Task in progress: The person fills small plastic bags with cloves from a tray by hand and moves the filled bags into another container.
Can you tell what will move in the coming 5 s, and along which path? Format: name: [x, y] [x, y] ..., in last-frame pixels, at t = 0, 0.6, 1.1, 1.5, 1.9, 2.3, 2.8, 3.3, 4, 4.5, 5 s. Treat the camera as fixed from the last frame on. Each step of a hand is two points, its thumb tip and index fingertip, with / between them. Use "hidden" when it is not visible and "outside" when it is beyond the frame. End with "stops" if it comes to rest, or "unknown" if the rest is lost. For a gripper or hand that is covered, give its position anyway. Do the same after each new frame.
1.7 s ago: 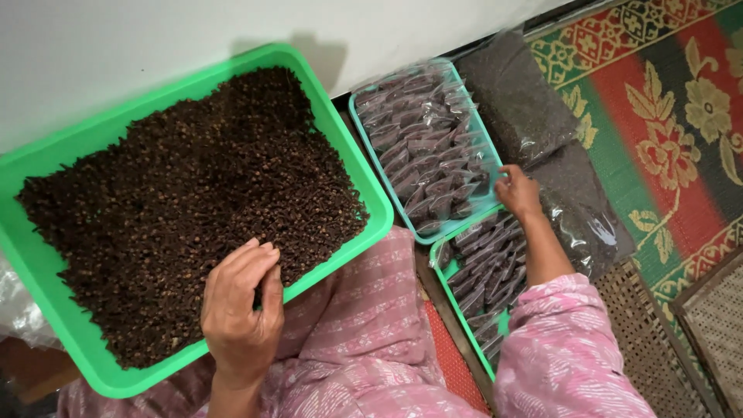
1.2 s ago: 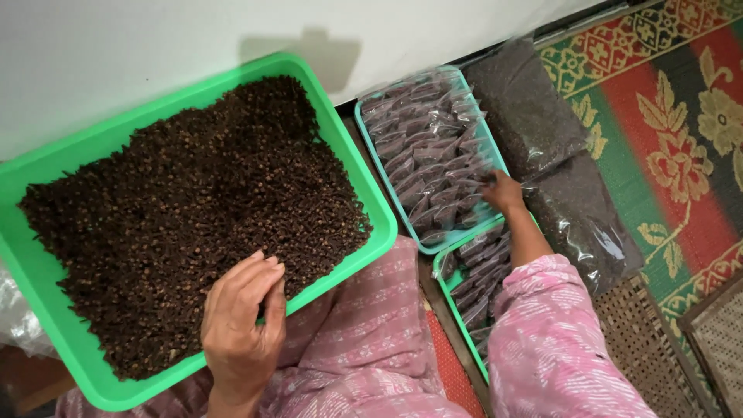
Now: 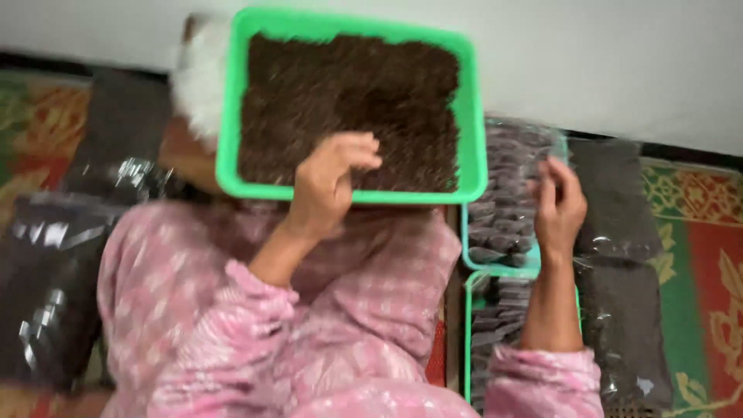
small clear plastic zip bag: hidden hidden hidden hidden hidden hidden hidden [173, 103] [208, 31] [274, 93] [274, 127]
left hand: [343, 153]/[377, 166] [91, 227]/[130, 205] [156, 231]/[191, 224] [139, 234]/[168, 236] outside [134, 163]/[142, 158] [212, 152]/[206, 147] [193, 134]/[189, 144] [200, 54]/[200, 46] [283, 114]/[260, 107] [297, 138]/[273, 127]
right hand: [546, 182]/[549, 165] [349, 171]/[338, 155] [352, 171]/[341, 163] [359, 180]/[340, 173] [303, 186]/[307, 183] [316, 149]/[309, 138] [304, 159]/[297, 143] [301, 156]/[294, 139] [302, 155]/[292, 142] [307, 146]/[298, 130] [284, 121]/[271, 103]

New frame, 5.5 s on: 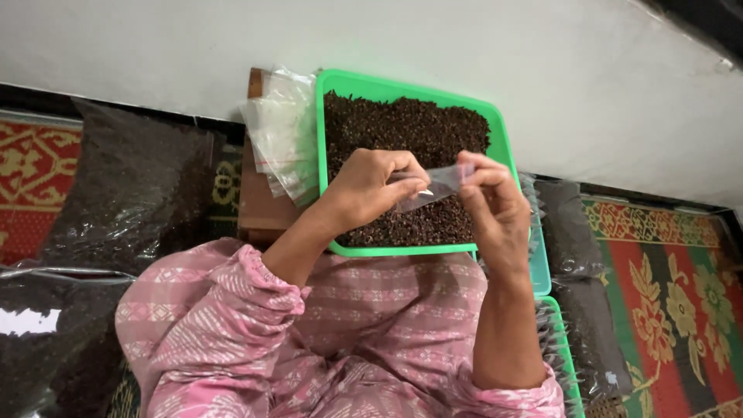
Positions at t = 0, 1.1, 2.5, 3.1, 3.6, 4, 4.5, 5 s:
small clear plastic zip bag: [433, 186] [416, 200] [402, 164] stops
left hand: [428, 181]/[418, 189] [432, 239]/[427, 185] [416, 182]/[395, 162] [408, 187]/[390, 168] [408, 184]/[390, 166] [414, 183]/[391, 164] stops
right hand: [461, 184]/[463, 181] [424, 195]/[419, 198] [419, 218]/[416, 193] [423, 174]/[415, 150] [420, 173]/[411, 141] [491, 233]/[493, 186] [442, 236]/[446, 185] [419, 207]/[415, 179]

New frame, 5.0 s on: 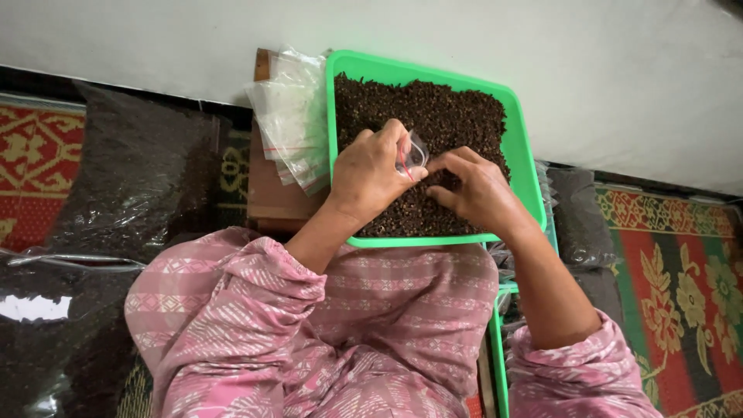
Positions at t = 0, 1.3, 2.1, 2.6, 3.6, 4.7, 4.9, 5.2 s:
left hand: [424, 174]/[401, 153] [421, 172]/[404, 149] [420, 179]/[403, 158] [419, 179]/[403, 154] [420, 179]/[404, 158] [421, 177]/[403, 149] [420, 179]/[399, 149] [429, 186]/[407, 132]
right hand: [428, 196]/[426, 167] [404, 201]/[406, 159] [448, 173]/[443, 155] [438, 170]/[433, 132] [443, 179]/[436, 155] [449, 168]/[447, 162] [421, 171]/[421, 158] [435, 157]/[439, 155]

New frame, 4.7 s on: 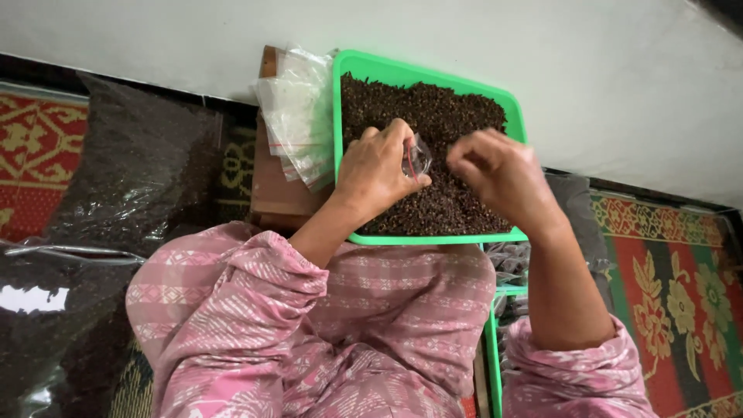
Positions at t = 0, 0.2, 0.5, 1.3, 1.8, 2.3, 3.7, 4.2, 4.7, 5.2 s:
small clear plastic zip bag: [417, 159] [413, 157] [422, 152] [445, 161] [474, 187] [588, 195] [537, 261] [530, 263] [528, 270] [524, 262]
left hand: [423, 178]/[406, 150] [423, 180]/[403, 150] [431, 187]/[411, 133] [439, 188]/[433, 152] [474, 172]/[466, 168] [469, 210]/[477, 200] [459, 202]/[461, 195] stops
right hand: [451, 169]/[450, 163] [425, 171]/[426, 158] [439, 158]/[443, 155] [475, 168]/[480, 166] [490, 183]/[498, 173] [602, 189]/[604, 188] [544, 267]/[558, 255] [544, 259]/[546, 258] [532, 273]/[547, 259] [527, 263]/[541, 250]

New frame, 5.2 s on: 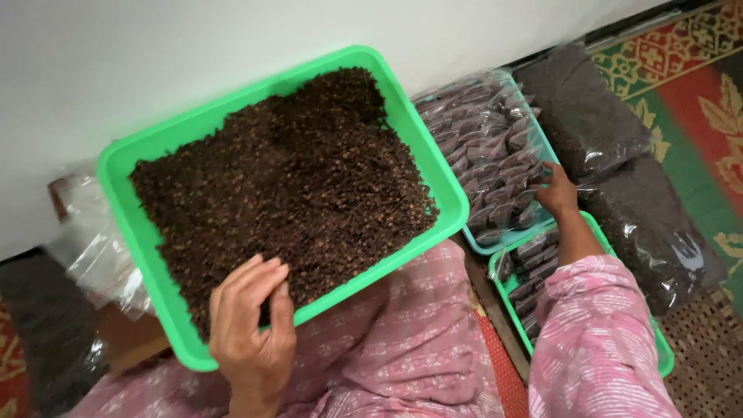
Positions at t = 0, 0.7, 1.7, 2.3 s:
small clear plastic zip bag: hidden hidden [85, 327] [234, 338]
left hand: [279, 282]/[285, 272] [247, 345]/[251, 336] [131, 336]/[125, 349] [196, 329]/[179, 297]
right hand: [533, 187]/[546, 162] [398, 225]/[385, 220] [338, 256]/[327, 250] [264, 292]/[253, 220]

